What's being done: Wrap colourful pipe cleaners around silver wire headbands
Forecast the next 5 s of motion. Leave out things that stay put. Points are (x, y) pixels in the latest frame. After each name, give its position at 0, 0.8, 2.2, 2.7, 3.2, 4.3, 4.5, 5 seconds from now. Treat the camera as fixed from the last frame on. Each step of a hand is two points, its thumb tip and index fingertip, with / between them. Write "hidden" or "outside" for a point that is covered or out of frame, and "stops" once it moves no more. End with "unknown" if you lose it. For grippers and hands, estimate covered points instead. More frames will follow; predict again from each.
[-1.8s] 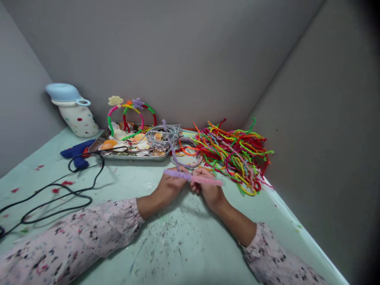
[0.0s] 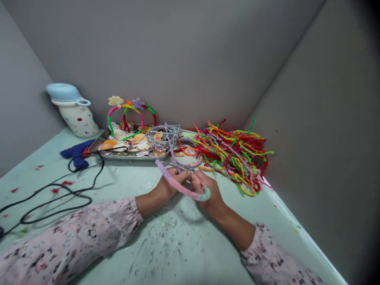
wire headband wrapped in pastel pipe cleaners: (185, 190) (212, 150) (205, 155) (202, 158) (199, 159) (197, 163) (196, 167) (201, 158)
lavender pipe cleaner: (172, 150) (167, 157) (169, 160) (167, 163) (166, 164) (158, 170) (157, 170) (161, 169)
left hand: (189, 175)/(184, 182) (190, 175)/(192, 179) (190, 173)/(191, 178) (189, 174)/(189, 180) stops

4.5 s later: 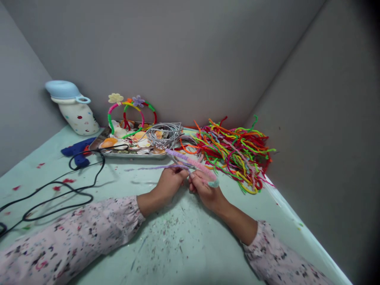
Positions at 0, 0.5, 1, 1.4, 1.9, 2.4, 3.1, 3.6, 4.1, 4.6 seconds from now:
wire headband wrapped in pastel pipe cleaners: (197, 165) (202, 156) (196, 168) (197, 165) (193, 171) (199, 159) (198, 165) (199, 171) (207, 165) (200, 166)
lavender pipe cleaner: (158, 168) (162, 167) (154, 174) (155, 172) (154, 175) (156, 172) (156, 176) (170, 156) (171, 150) (169, 155)
left hand: (188, 174)/(186, 179) (191, 169)/(188, 178) (186, 175)/(184, 180) (187, 172)/(187, 178) (187, 177)/(185, 180) (188, 170)/(186, 179) (190, 175)/(189, 181) (190, 170)/(190, 174) (196, 170)/(192, 176) (192, 173)/(191, 186)

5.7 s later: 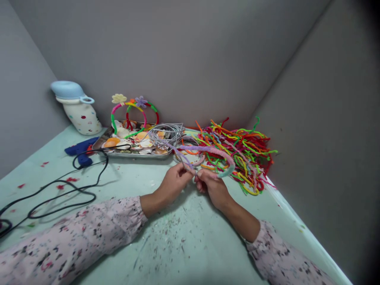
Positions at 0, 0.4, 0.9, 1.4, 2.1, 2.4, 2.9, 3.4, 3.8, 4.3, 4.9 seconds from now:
wire headband wrapped in pastel pipe cleaners: (213, 150) (218, 145) (219, 143) (220, 143) (212, 150) (212, 150) (208, 151) (200, 159) (196, 169) (204, 155) (198, 168)
lavender pipe cleaner: (175, 150) (177, 153) (169, 159) (163, 171) (162, 165) (165, 168) (165, 160) (165, 156) (164, 153) (165, 154) (168, 155)
left hand: (195, 172)/(193, 176) (194, 175)/(196, 161) (198, 178)/(196, 172) (200, 175)/(197, 175) (196, 174)/(193, 176) (197, 172)/(196, 176) (194, 172)/(191, 180) (194, 172)/(188, 180) (193, 173)/(187, 180) (195, 173)/(189, 181) (192, 174)/(188, 182)

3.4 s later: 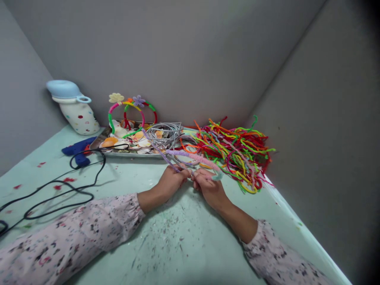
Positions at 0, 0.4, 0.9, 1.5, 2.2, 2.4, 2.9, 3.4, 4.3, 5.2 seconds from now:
wire headband wrapped in pastel pipe cleaners: (198, 158) (194, 168) (202, 154) (197, 167) (188, 177) (188, 178) (212, 146) (214, 144) (212, 147) (204, 157)
lavender pipe cleaner: (163, 155) (162, 153) (163, 154) (166, 154) (164, 150) (162, 150) (168, 157) (171, 153) (176, 148) (186, 155)
left hand: (192, 171)/(186, 179) (191, 172)/(185, 179) (193, 172)/(187, 180) (190, 174)/(186, 181) (192, 173)/(184, 183) (192, 173)/(185, 181) (194, 176)/(196, 179) (196, 174)/(195, 177) (194, 174)/(193, 176) (193, 174)/(191, 177)

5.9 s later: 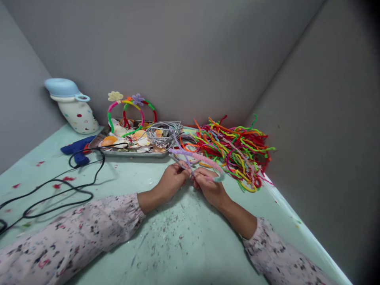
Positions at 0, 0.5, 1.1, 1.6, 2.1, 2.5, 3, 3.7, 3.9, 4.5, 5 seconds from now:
wire headband wrapped in pastel pipe cleaners: (201, 158) (197, 166) (202, 154) (197, 166) (198, 166) (194, 177) (197, 173) (211, 156) (211, 161) (203, 168) (200, 167)
lavender pipe cleaner: (185, 156) (181, 151) (184, 156) (180, 151) (183, 151) (183, 152) (183, 152) (176, 155) (175, 154) (174, 151) (173, 152)
left hand: (193, 171)/(188, 176) (190, 173)/(186, 179) (192, 169)/(187, 177) (189, 172)/(186, 179) (189, 169)/(183, 179) (188, 173)/(185, 178) (190, 172)/(186, 179) (195, 174)/(194, 170) (194, 173)/(195, 170) (192, 170)/(194, 177) (190, 171)/(190, 177)

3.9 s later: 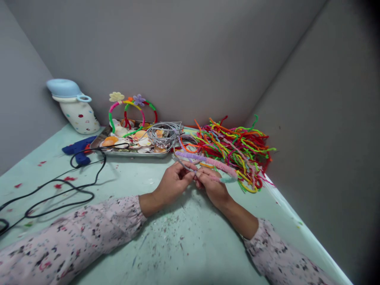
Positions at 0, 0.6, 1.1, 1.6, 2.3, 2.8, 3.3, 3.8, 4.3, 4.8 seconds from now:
wire headband wrapped in pastel pipe cleaners: (212, 162) (204, 168) (201, 167) (200, 165) (239, 146) (233, 142) (220, 145) (209, 154) (204, 155) (198, 159)
lavender pipe cleaner: (176, 154) (175, 151) (173, 152) (174, 153) (179, 156) (178, 191) (164, 184) (160, 169) (160, 167) (161, 166)
left hand: (195, 174)/(196, 170) (193, 171)/(195, 177) (191, 171)/(191, 177) (191, 171)/(190, 177) (197, 173)/(193, 181) (205, 183)/(197, 176) unknown
right hand: (197, 173)/(198, 183) (197, 174)/(198, 183) (196, 174)/(198, 183) (196, 173)/(194, 179) (209, 165)/(207, 170) (204, 173)/(204, 178) (198, 174)/(198, 178) (195, 173)/(195, 181) (192, 174)/(192, 183) (193, 175)/(191, 184)

